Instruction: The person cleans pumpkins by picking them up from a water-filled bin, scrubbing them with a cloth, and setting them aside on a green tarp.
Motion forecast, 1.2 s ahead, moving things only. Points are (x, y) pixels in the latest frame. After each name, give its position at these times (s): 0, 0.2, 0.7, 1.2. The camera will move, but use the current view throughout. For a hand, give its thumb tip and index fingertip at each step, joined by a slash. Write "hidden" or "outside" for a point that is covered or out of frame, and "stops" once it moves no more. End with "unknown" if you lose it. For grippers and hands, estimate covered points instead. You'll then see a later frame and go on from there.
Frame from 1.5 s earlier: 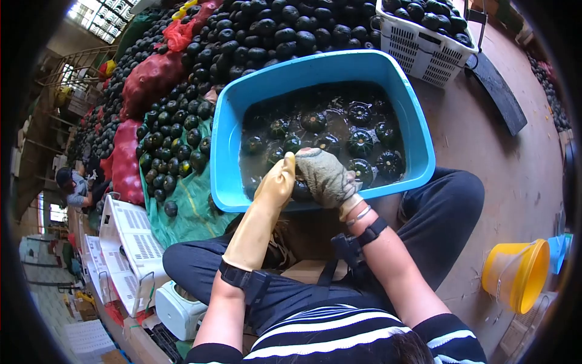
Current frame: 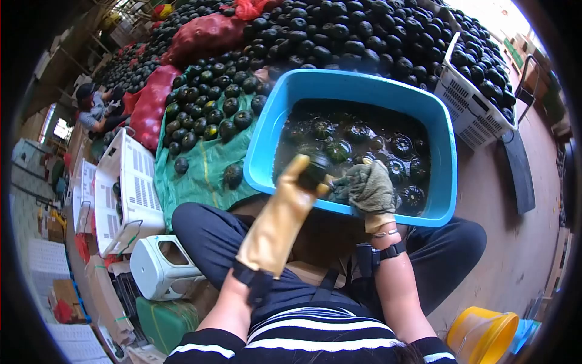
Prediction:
dark green pumpkin: (314, 172) (156, 160) hidden hidden
dark green pumpkin: (308, 151) (308, 151) (312, 156) (337, 168)
left hand: (296, 156)/(313, 155) (140, 158)/(156, 150) (321, 161)/(310, 137) (355, 145)/(355, 137)
right hand: (350, 180)/(358, 166) (358, 180)/(364, 170) (354, 174)/(360, 170) (360, 166)/(365, 154)

